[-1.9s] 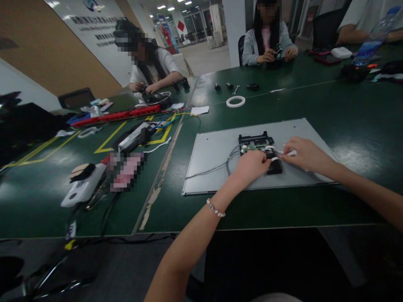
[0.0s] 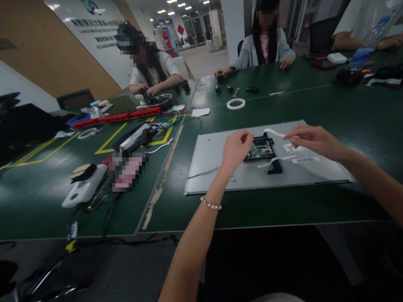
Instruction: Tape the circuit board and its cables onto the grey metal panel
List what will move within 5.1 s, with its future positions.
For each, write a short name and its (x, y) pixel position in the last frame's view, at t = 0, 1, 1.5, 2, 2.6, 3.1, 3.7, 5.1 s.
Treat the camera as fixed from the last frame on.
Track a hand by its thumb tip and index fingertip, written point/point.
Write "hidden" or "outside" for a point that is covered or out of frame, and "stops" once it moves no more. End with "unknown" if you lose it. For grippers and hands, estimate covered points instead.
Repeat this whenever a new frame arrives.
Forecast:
white tape strip: (274, 132) (260, 132) (254, 139) (245, 140) (234, 157) (235, 158) (236, 158) (228, 148)
white tape strip: hidden hidden (263, 147) (261, 163) hidden hidden hidden (260, 137)
left hand: (253, 134)/(252, 142) (252, 137)/(253, 139) (247, 137)/(249, 140) (238, 136)/(237, 139) (232, 149)/(229, 153) (234, 153)/(233, 154) (232, 152)/(234, 143) (250, 134)/(251, 140)
right hand: (292, 143)/(284, 141) (265, 139)/(260, 130) (257, 137)/(256, 134) (249, 143)/(252, 149) (251, 153)/(247, 149) (241, 174)/(237, 163) (242, 177)/(239, 164) (271, 137)/(268, 134)

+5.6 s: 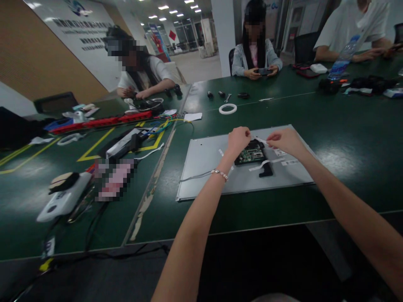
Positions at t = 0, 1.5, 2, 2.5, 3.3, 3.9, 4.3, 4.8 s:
right hand: (268, 143)/(267, 143) (268, 145)/(269, 141) (268, 146)/(274, 143) (271, 145)/(272, 145) (272, 145)/(270, 151) (269, 143)/(265, 148) (269, 144)/(266, 149) (275, 145)/(272, 150)

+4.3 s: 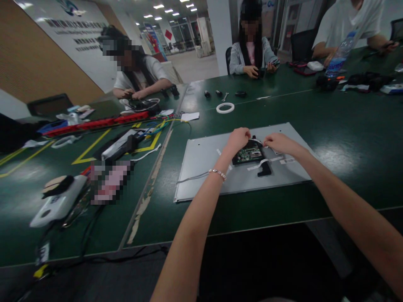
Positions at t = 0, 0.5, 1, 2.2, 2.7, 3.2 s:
grey metal panel: (251, 159) (251, 159) (251, 159) (270, 154) (319, 140) (327, 138)
white tape strip: (256, 141) (256, 141) hidden (331, 127) stops
left hand: (245, 137)/(251, 138) (238, 136)/(244, 136) (217, 128)/(222, 127) (198, 144)/(201, 143) (202, 145)/(205, 144) (207, 149)/(210, 150)
right hand: (267, 143)/(264, 148) (273, 144)/(270, 149) (248, 164)/(240, 147) (234, 171)/(225, 159) (272, 136)/(273, 127) (284, 137)/(291, 129)

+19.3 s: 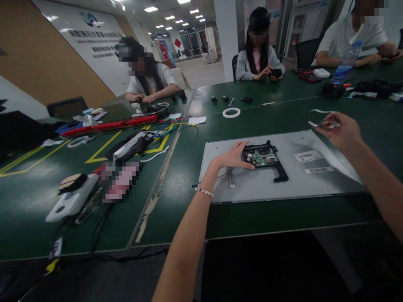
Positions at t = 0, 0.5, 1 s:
left hand: (253, 170)/(252, 141) (253, 168)/(251, 140) (272, 145)/(270, 153)

